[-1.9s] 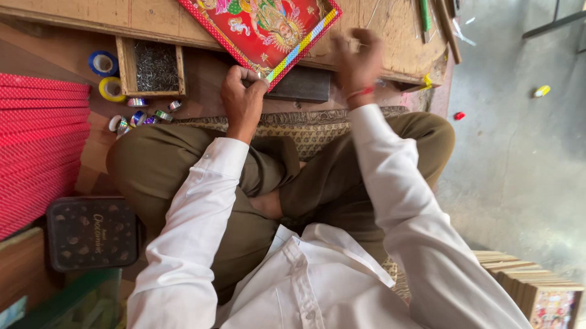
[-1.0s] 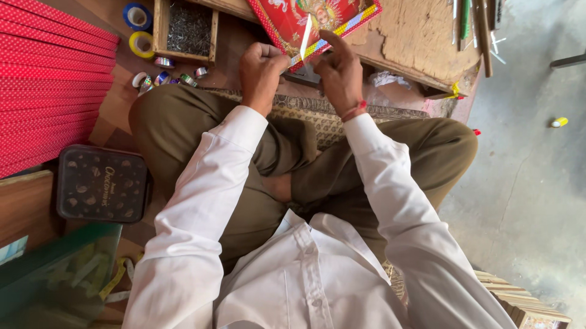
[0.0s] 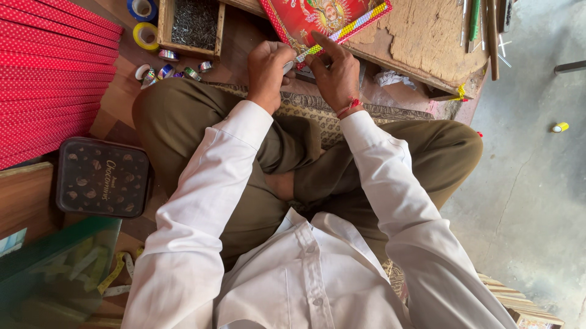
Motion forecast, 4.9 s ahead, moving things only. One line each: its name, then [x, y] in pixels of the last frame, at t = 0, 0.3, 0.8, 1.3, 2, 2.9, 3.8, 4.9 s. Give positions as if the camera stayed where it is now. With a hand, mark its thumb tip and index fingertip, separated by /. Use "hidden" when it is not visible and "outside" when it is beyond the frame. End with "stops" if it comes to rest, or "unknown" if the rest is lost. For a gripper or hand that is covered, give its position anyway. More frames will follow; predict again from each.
red framed deity picture: [322, 15] [321, 11] outside outside outside outside stops
small roll of shiny striped tape: [287, 67] [275, 59] [294, 76] [294, 70] [293, 58] [310, 63] hidden hidden
left hand: [290, 49]/[290, 50] [277, 34]/[279, 47] [308, 55]/[304, 67] [241, 9]/[240, 17] [293, 64]/[279, 22] [318, 70]/[306, 72] [273, 57]/[258, 70] [275, 54]/[266, 56]
right hand: [308, 59]/[317, 33] [359, 40]/[370, 16] [338, 57]/[347, 51] [381, 33]/[385, 18] [372, 25]/[369, 18] [326, 58]/[325, 59] [398, 3]/[399, 9] unknown

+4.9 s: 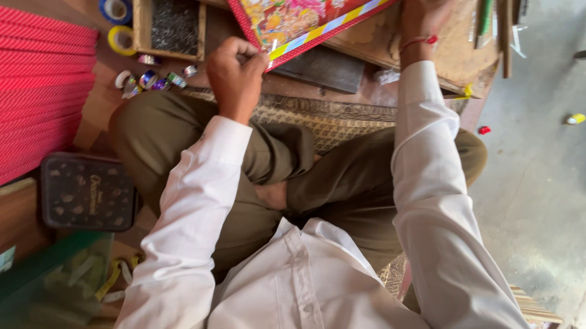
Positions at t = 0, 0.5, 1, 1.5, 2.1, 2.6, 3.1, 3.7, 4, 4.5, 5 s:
red framed deity picture: [298, 15] [298, 15] [298, 15] outside outside [305, 8] [305, 11] [307, 3] outside outside outside
small roll of shiny striped tape: hidden hidden hidden hidden hidden hidden hidden [259, 63] [273, 66] [262, 67] [264, 81]
clear glass cutting strip: hidden hidden hidden [429, 25] [448, 7] hidden hidden [322, 52] [445, 9] hidden hidden
left hand: [264, 55]/[255, 57] [263, 56]/[257, 57] [260, 59]/[242, 39] [266, 53]/[250, 35] [282, 54]/[266, 43] [278, 56]/[274, 47] [275, 54]/[278, 46] [262, 39]/[267, 46] [282, 40]/[280, 53] [263, 31]/[263, 36] [270, 53]/[274, 43]

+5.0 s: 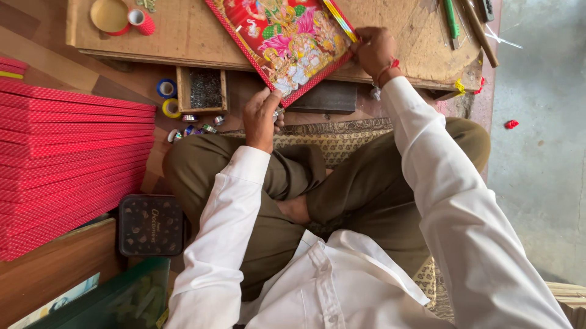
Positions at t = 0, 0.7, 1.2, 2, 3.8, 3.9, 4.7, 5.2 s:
red framed deity picture: [284, 35] [290, 51] [290, 51] [290, 51] [290, 51] [290, 51] [289, 47] [289, 42]
small roll of shiny striped tape: [276, 116] [299, 108] [300, 97] hidden hidden hidden hidden hidden
left hand: [276, 93]/[279, 87] [317, 111]/[287, 67] [305, 99]/[298, 105] [289, 100]/[281, 97] [293, 98]/[283, 98] [293, 98]/[284, 98] [292, 96]/[280, 86] [294, 94]/[279, 86]
right hand: [351, 42]/[353, 28] [317, 96]/[313, 95] [317, 85]/[317, 87] [369, 39]/[369, 40] unknown

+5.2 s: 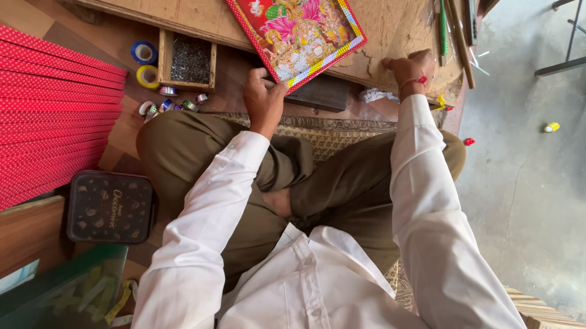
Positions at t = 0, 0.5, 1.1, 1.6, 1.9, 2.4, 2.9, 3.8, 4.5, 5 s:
red framed deity picture: [293, 27] [301, 42] [303, 47] [301, 47] [299, 40] [299, 12] [283, 16] [290, 26] stops
small roll of shiny striped tape: hidden hidden hidden [265, 95] [272, 97] [283, 100] [248, 94] [293, 97] [278, 86] hidden
clear glass cutting strip: [399, 38] [301, 101] hidden hidden hidden [402, 36] [402, 36] [402, 36] [402, 36] hidden
left hand: [284, 83]/[269, 72] [279, 85]/[274, 73] [277, 86]/[277, 75] [270, 75]/[274, 79] [287, 81]/[281, 89] [287, 72]/[287, 81] [245, 62]/[253, 70] [310, 103]/[282, 53] [292, 85]/[281, 89] [275, 86]/[262, 99]
right hand: [384, 58]/[411, 55] [304, 86]/[306, 60] [297, 85]/[299, 64] [307, 83]/[311, 61] [399, 47]/[420, 31] [314, 80]/[329, 69] [368, 30]/[367, 19] [311, 85]/[302, 85] [325, 61]/[324, 61] [379, 16]/[380, 18]

